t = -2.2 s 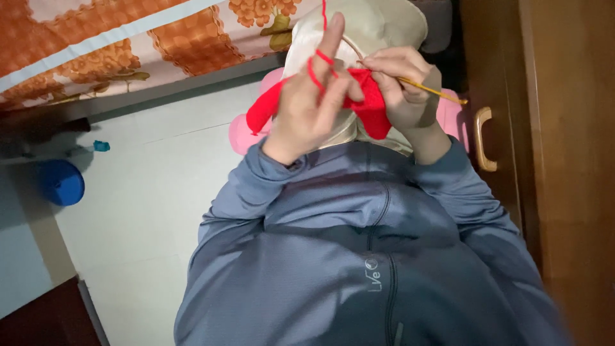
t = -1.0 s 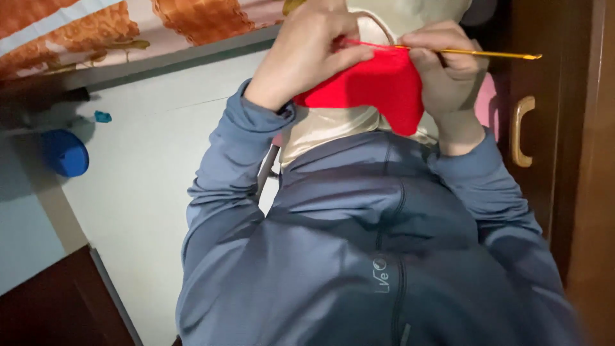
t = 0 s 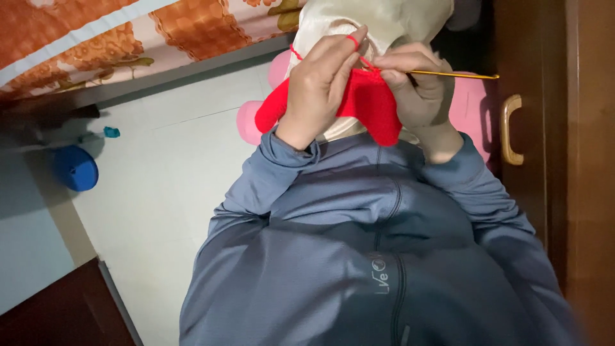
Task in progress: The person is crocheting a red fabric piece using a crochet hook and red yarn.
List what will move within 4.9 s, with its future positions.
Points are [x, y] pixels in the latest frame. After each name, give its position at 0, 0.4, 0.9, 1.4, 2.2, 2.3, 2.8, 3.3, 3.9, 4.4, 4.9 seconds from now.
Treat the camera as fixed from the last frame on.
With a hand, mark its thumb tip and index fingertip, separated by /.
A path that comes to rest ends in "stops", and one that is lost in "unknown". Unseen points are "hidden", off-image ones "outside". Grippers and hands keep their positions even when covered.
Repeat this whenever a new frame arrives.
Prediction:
red crocheted fabric piece: [357, 98] [363, 100] [366, 98] [376, 106] [380, 107] [381, 108] [386, 107] [390, 108] [392, 103] [388, 102] [390, 93]
gold crochet hook: [434, 73] [435, 73] [448, 63] [445, 65] [464, 68] [464, 72] [467, 48] [477, 45] [471, 53] [468, 51] [455, 50]
red yarn strand: [354, 42] [298, 57] [349, 69] [364, 82] [370, 58] [368, 53] [383, 54] [394, 52] [393, 46] [396, 42] [396, 36]
left hand: [355, 60]/[365, 35] [351, 66]/[359, 84] [349, 77]/[368, 83] [356, 90]/[370, 97] [377, 90]/[389, 44] [377, 89]/[387, 41] [383, 86]/[393, 47] [385, 87]/[405, 44] [382, 79]/[404, 37] [387, 76]/[407, 33] [386, 58]/[403, 25]
right hand: [380, 72]/[378, 64] [383, 73]/[382, 62] [394, 65]/[391, 57] [394, 68]/[393, 59] [402, 70]/[404, 61] [403, 68]/[405, 61] [430, 59]/[427, 52] [429, 61]/[433, 49] [424, 66]/[431, 55] [424, 60]/[417, 53] [416, 52]/[407, 49]

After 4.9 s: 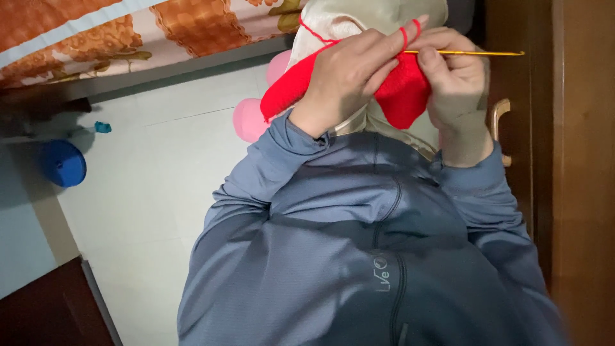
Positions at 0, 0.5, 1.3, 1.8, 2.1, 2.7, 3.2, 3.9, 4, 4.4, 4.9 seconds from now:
red crocheted fabric piece: [396, 92] [387, 97] [379, 103] [368, 100] [368, 102] [377, 104] [378, 103] [387, 107] [384, 105] [350, 96] [364, 106]
gold crochet hook: [461, 53] [461, 51] [463, 48] [461, 44] [459, 45] [460, 46] [459, 45] [460, 47] [460, 46] [426, 37] [406, 53]
red yarn strand: [405, 37] [392, 31] [390, 18] [397, 22] [400, 26] [400, 22] [398, 19] [397, 25] [396, 32] [346, 20] [336, 36]
left hand: [393, 58]/[413, 25] [393, 63]/[407, 17] [369, 45]/[385, 1] [342, 9]/outside [363, 14]/[387, 7] [376, 21]/[393, 5] [353, 11]/outside [393, 47]/[403, 22] [388, 51]/[392, 35] [320, 39]/[310, 10] [356, 91]/[359, 40]
right hand: [423, 53]/[414, 50] [426, 54]/[422, 49] [434, 54]/[430, 50] [435, 49]/[428, 47] [432, 53]/[425, 49] [434, 52]/[425, 49] [435, 51]/[426, 49] [436, 52]/[428, 51] [438, 52]/[429, 49] [408, 39]/[400, 36] [386, 59]/[381, 51]

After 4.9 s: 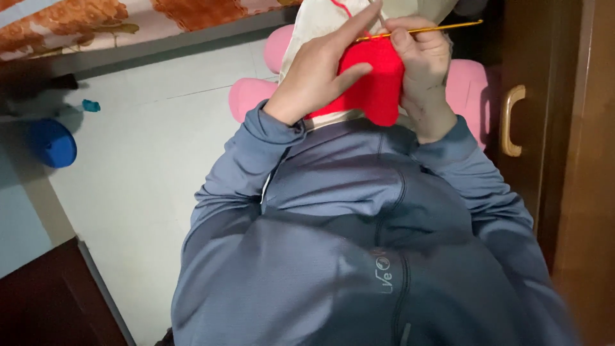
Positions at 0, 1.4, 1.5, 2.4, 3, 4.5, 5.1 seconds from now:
red crocheted fabric piece: [369, 88] [335, 93] [334, 93] [308, 86] [309, 94] [331, 93] [334, 92]
gold crochet hook: [419, 30] [344, 42] [339, 41] [398, 61] hidden [336, 46] [363, 57]
red yarn strand: [342, 8] [315, 14] [314, 14] [282, 42] hidden [317, 54] [317, 53]
left hand: [362, 71]/[368, 13] [336, 57]/[333, 19] [336, 58]/[331, 17] [264, 19]/outside [317, 21]/[306, 29] [329, 66]/[318, 48] [329, 64]/[313, 59]
right hand: [396, 36]/[391, 26] [353, 59]/[346, 46] [348, 55]/[339, 45] [325, 60]/[311, 40] [329, 60]/[316, 38] [350, 60]/[346, 54] [380, 67]/[381, 56]

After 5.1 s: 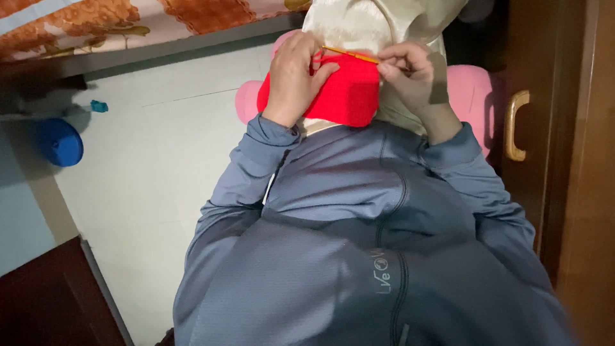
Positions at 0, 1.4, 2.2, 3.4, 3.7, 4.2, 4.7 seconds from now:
red crocheted fabric piece: [336, 92] [397, 78] [401, 83] [393, 107] [392, 112] [391, 114] [393, 106]
gold crochet hook: [365, 58] [453, 52] [461, 54] [490, 47] [482, 54] [500, 45] [483, 58]
red yarn strand: [319, 54] [402, 43] [395, 7] [415, 9] [421, 15] [409, 19] [406, 17]
left hand: [331, 65]/[316, 60] [391, 48]/[370, 67] [397, 69]/outside [402, 81]/outside [403, 76]/[430, 7] [396, 83]/[422, 11] [396, 71]/[418, 6]
right hand: [382, 67]/[383, 57] [431, 44]/[430, 38] [431, 51]/[433, 39] [491, 52]/[476, 43] [441, 60]/[458, 50] [458, 61]/[469, 48] [455, 58]/[447, 48]

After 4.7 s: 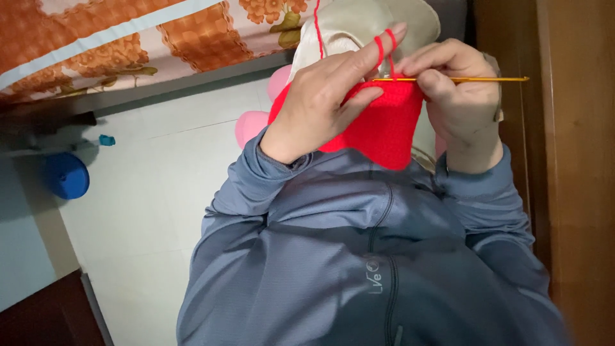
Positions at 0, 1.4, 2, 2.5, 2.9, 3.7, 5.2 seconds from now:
red crocheted fabric piece: [377, 123] [374, 127] [379, 114] [373, 105] [373, 122] [372, 118] [386, 110]
gold crochet hook: [450, 79] [474, 68] [462, 101] [439, 123] [439, 113] [468, 98] [453, 85]
red yarn strand: [381, 48] [380, 54] [385, 56] [345, 38] [363, 40] [368, 43] [387, 51]
left hand: [377, 93]/[389, 40] [375, 95]/[388, 46] [377, 84]/[397, 44] [383, 79]/[362, 11] [385, 88]/[384, 18] [372, 78]/[386, 25] [394, 91]/[404, 39]
right hand: [426, 80]/[419, 72] [437, 78]/[448, 64] [411, 87]/[410, 80] [403, 79]/[406, 69] [405, 92]/[408, 85] [434, 90]/[424, 87] [417, 86]/[409, 77]

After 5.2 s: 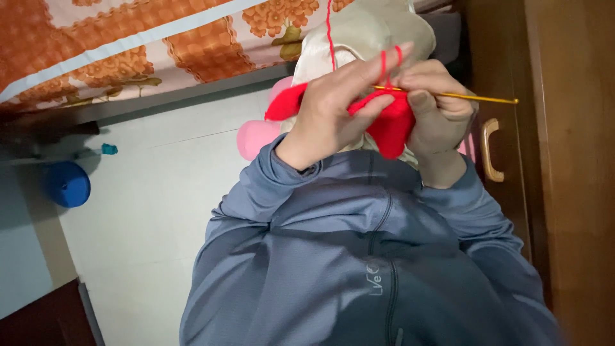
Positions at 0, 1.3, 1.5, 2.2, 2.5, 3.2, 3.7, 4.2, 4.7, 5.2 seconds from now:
red crocheted fabric piece: [382, 117] [383, 126] [382, 130] [371, 140] [363, 147] [365, 139] [386, 121] [392, 126] [389, 128] [399, 114]
gold crochet hook: [446, 94] [446, 83] [446, 94] [466, 111] [475, 108] [465, 76] [454, 81] stops
red yarn strand: [383, 62] [365, 54] [364, 53] [371, 65] [373, 71] [383, 72] [396, 54] [396, 55] [387, 60] [398, 63]
left hand: [390, 100]/[399, 51] [374, 91]/[386, 40] [387, 97]/[386, 40] [373, 116]/[397, 62] [365, 119]/[399, 73] [371, 113]/[405, 72] [392, 87]/[411, 43] [391, 93]/[404, 48] [386, 100]/[403, 53] [392, 88]/[409, 53]
right hand: [412, 94]/[405, 86] [430, 84]/[425, 71] [417, 93]/[419, 81] [414, 104]/[424, 108] [410, 109]/[415, 114] [443, 90]/[437, 84] [415, 86]/[415, 77] [420, 84]/[413, 76] [424, 86]/[416, 82] [409, 85]/[410, 78]

